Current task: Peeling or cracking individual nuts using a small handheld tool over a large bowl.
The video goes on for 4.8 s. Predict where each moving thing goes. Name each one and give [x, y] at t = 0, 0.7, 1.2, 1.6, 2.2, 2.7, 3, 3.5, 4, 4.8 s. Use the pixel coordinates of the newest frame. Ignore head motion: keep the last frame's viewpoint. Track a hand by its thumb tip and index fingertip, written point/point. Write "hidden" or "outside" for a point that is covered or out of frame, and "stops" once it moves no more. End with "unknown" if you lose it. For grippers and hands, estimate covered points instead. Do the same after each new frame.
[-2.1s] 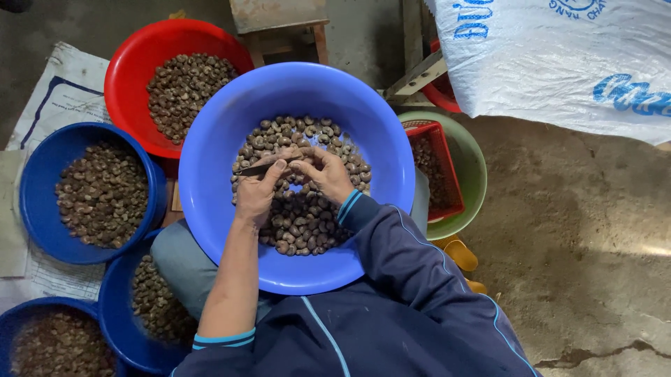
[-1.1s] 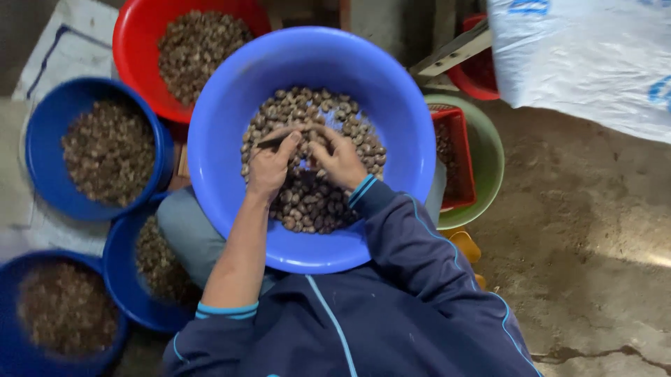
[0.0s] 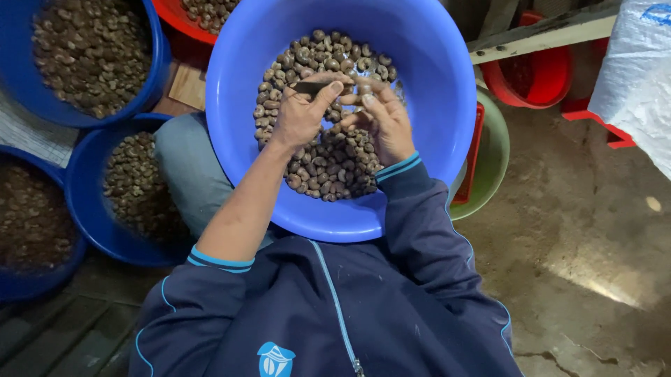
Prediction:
small dark knife: [312, 88] [305, 81] [308, 77] [320, 84] [317, 96] [306, 90] [329, 88] [339, 80] [322, 79] [300, 68]
brown cashew nut: hidden hidden hidden [354, 89] [353, 93] [350, 95] [366, 90] [387, 89] hidden hidden
left hand: [345, 83]/[348, 80] [330, 82]/[335, 79] [336, 84]/[341, 80] [345, 85]/[350, 81] [346, 91]/[353, 87] [340, 92]/[342, 90] [348, 89]/[354, 82] [363, 82]/[367, 73] [352, 78]/[356, 74] [328, 65]/[332, 60]
right hand: [370, 96]/[362, 79] [485, 141]/[502, 129] [354, 134]/[354, 121] [359, 96]/[357, 89] [353, 101]/[354, 81] [350, 105]/[356, 82] [369, 103]/[362, 84] [395, 100]/[380, 88] [497, 167]/[506, 162] [337, 117]/[338, 98]

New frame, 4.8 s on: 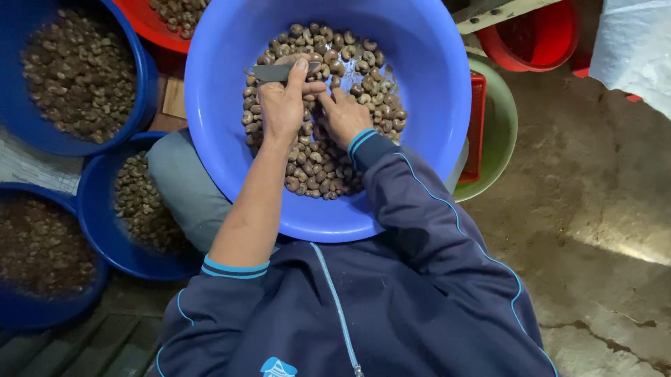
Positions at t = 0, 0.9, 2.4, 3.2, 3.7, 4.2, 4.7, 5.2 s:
small dark knife: [277, 72] [302, 78] [307, 79] [300, 76] [281, 69] [240, 76] [242, 73] [283, 69]
left hand: [303, 65]/[307, 59] [334, 74]/[339, 68] [341, 75]/[344, 69] [334, 71]/[338, 65] [308, 55]/[316, 53] [260, 56]/[262, 41] [263, 55]/[264, 40] [309, 63]/[313, 52]
right hand: [326, 114]/[324, 95] [365, 68]/[358, 59] [344, 87]/[346, 65] [349, 81]/[342, 68] [486, 90]/[493, 84] [398, 75]/[404, 51] [320, 135]/[301, 112] [343, 118]/[337, 103]

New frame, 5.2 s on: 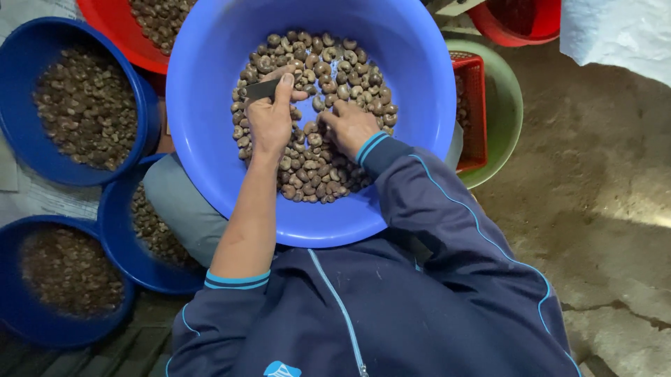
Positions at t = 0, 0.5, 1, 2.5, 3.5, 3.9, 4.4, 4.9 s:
small dark knife: [263, 89] [272, 86] [284, 95] [291, 93] [274, 98] [276, 100] [265, 97] [273, 97]
left hand: [287, 80]/[291, 69] [300, 75]/[304, 69] [306, 87]/[312, 78] [311, 91]/[318, 79] [303, 91]/[308, 81] [304, 95]/[309, 85] [291, 89]/[297, 81] [297, 91]/[301, 83]
right hand: [334, 127]/[325, 113] [323, 106]/[326, 99] [320, 87]/[325, 80] [332, 85]/[328, 74] [323, 102]/[322, 73] [324, 104]/[321, 77] [469, 92]/[474, 77] [434, 92]/[443, 69]

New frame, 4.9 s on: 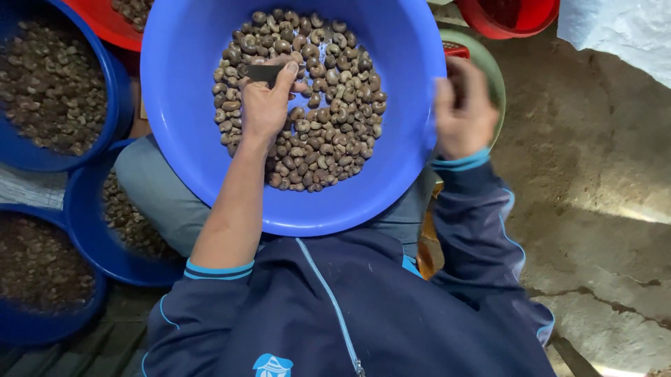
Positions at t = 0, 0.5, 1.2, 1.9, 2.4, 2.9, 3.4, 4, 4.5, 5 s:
small dark knife: [265, 73] [268, 69] [274, 77] [276, 81] [269, 80] [271, 74] [280, 76] [303, 77] stops
brown cashew nut: hidden hidden [326, 74] [321, 77] [408, 68] hidden hidden hidden hidden hidden
left hand: [292, 68]/[296, 61] [289, 64]/[293, 56] [308, 73]/[315, 64] [310, 77]/[318, 67] [305, 75]/[314, 63] [302, 67]/[308, 58] [306, 71]/[310, 62] [331, 76]/[339, 66] stops
right hand: [436, 83]/[448, 59] [346, 93]/[351, 74] [323, 85]/[334, 64] [325, 85]/[328, 80] [409, 82]/[406, 71] [482, 103]/[504, 88] [347, 116]/[342, 102] [346, 85]/[349, 64] [346, 84]/[345, 58] [343, 88]/[342, 57]

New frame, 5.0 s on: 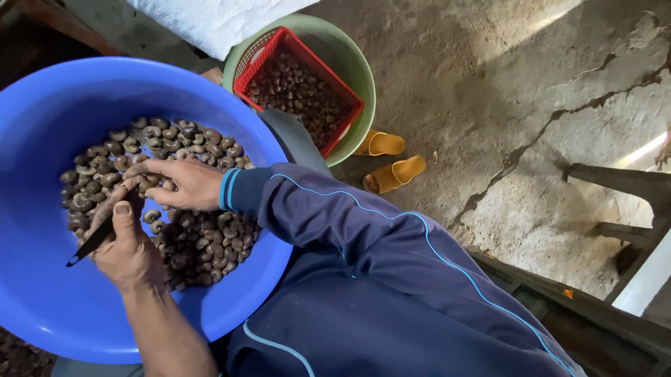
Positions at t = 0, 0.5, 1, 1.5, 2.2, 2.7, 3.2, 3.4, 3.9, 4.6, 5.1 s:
brown cashew nut: [144, 183] [138, 183] [140, 182] [136, 195] [147, 190] [150, 189] hidden hidden hidden hidden hidden
right hand: [154, 196]/[132, 174] [148, 197]/[136, 182] [150, 198]/[132, 183] [151, 201]/[128, 186] [153, 190]/[146, 186] [152, 196]/[156, 186] [223, 128]/[222, 118] [290, 92]/[301, 83] [182, 185]/[172, 173] [161, 194]/[150, 179] [148, 200]/[141, 180]

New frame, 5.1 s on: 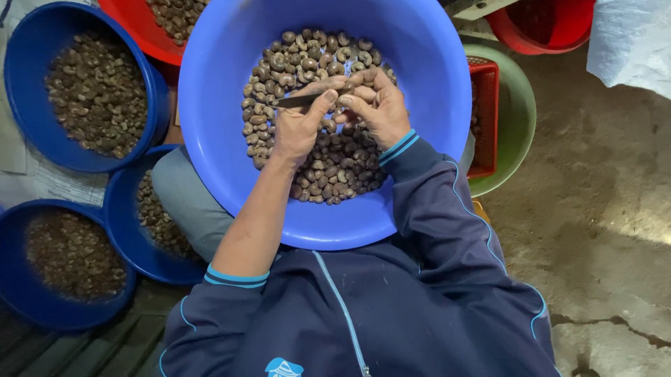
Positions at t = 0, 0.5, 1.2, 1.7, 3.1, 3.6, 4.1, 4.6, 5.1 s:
small dark knife: [301, 101] [300, 99] [301, 99] [287, 93] [288, 92] [303, 101] stops
brown cashew nut: [345, 91] [348, 89] [348, 92] [397, 82] hidden hidden hidden hidden hidden
left hand: [333, 97]/[341, 84] [331, 94]/[338, 82] [333, 96]/[338, 85] [317, 86]/[322, 75] [319, 86]/[326, 78] [333, 97]/[341, 87] [334, 98]/[340, 88] [331, 98]/[337, 90] [323, 97]/[326, 86]
right hand: [347, 101]/[355, 82] [344, 98]/[360, 82] [343, 104]/[359, 85] [387, 93]/[408, 76] [347, 106]/[346, 93] [347, 103]/[346, 73] [348, 105]/[343, 79] [349, 106]/[346, 81] [339, 101]/[340, 82]

